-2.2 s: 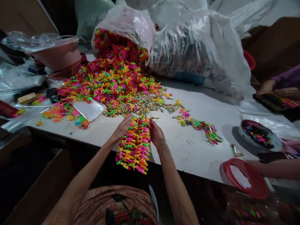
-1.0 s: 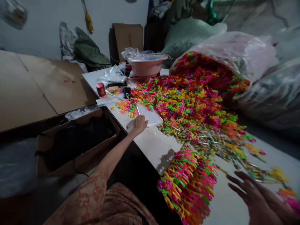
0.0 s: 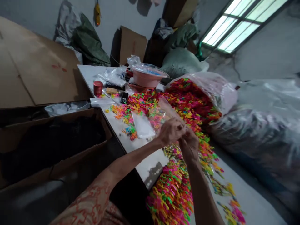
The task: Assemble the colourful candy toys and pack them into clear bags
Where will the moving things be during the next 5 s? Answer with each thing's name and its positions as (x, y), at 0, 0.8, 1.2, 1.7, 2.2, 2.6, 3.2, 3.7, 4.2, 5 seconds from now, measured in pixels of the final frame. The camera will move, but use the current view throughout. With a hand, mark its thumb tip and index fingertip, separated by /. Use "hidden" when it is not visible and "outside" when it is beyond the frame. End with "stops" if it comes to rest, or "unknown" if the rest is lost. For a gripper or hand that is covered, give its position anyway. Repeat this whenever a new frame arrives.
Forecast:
clear plastic bag: (169, 114) (229, 219) outside outside outside outside (226, 189) (206, 176) (189, 168) (190, 170)
left hand: (185, 127)/(183, 130) (233, 192)/(221, 167) (252, 208)/(235, 182) outside outside/(242, 223) (253, 198)/(253, 193) (205, 150)/(200, 152) (187, 152)/(179, 152) unknown
right hand: (174, 130)/(177, 127) (237, 200)/(229, 195) outside outside outside outside (238, 198)/(242, 211) (214, 182)/(216, 191) (195, 183)/(198, 188) (198, 191)/(199, 193)

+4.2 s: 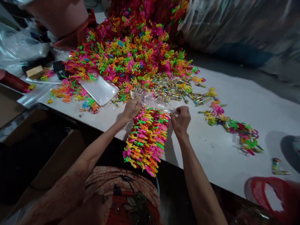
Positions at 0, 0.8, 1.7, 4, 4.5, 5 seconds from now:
rack of colourful candy toys: (147, 140) (147, 140) (147, 140) (139, 146) (140, 153) (135, 168)
clear plastic bag: (155, 103) (153, 104) (150, 114) (141, 134) (142, 142) (146, 137)
right hand: (173, 111)/(176, 113) (175, 116)/(178, 117) (161, 140)/(160, 140) (159, 143)/(162, 146) (162, 149)/(165, 149) (155, 166)/(153, 166)

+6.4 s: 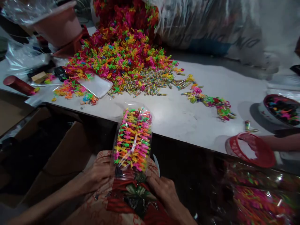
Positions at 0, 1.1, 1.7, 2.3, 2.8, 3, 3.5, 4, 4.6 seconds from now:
rack of colourful candy toys: (134, 139) (213, 97) (201, 107) (201, 107) (201, 107) (201, 107) (197, 90) (212, 98) outside
clear plastic bag: (134, 139) (205, 105) (195, 117) (197, 117) (193, 115) (199, 112) (196, 98) (205, 105) outside
small white paper label: hidden hidden hidden (267, 153) (175, 159) (188, 120) hidden hidden hidden
left hand: (112, 169)/(115, 174) (195, 93)/(195, 96) (172, 128)/(172, 131) (173, 130)/(176, 133) (185, 136)/(192, 136) (201, 135)/(209, 138) (221, 113)/(223, 118) (208, 98)/(208, 98) (190, 153)/(178, 152)
right hand: (154, 176)/(146, 177) (259, 112)/(246, 119) (254, 152)/(251, 149) (280, 151)/(269, 152) (179, 152)/(175, 157) (191, 114)/(190, 112) (206, 119)/(198, 120) (242, 73)/(232, 84) unknown

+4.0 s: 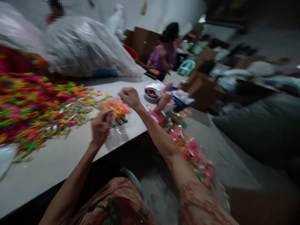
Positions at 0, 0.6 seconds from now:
rack of colourful candy toys: (116, 110) (194, 174)
clear plastic bag: (116, 116) (198, 179)
left hand: (111, 113)/(114, 112) (133, 145)/(130, 150)
right hand: (118, 92)/(120, 99) (220, 150)/(216, 154)

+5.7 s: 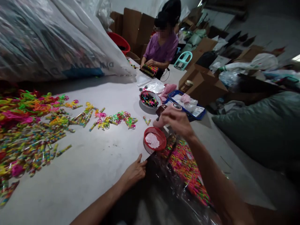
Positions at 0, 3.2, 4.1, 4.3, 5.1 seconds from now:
right hand: (162, 117)/(160, 116) outside outside unknown

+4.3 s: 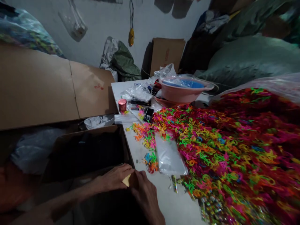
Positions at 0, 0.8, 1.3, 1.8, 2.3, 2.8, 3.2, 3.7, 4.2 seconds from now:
gold cigarette pack: (128, 180) (128, 183) (119, 182) (121, 180) (129, 182) (136, 184) (129, 179) (136, 119) (136, 119)
cigarette: hidden hidden hidden hidden hidden (128, 159) (133, 163) (128, 172) (122, 184)
left hand: (126, 188)/(135, 175) (124, 178)/(130, 162) (121, 169)/(127, 163) (120, 164)/(123, 168) unknown
right hand: (135, 187)/(132, 170) (136, 172)/(129, 178) (120, 187)/(124, 178) (117, 181)/(118, 179) unknown

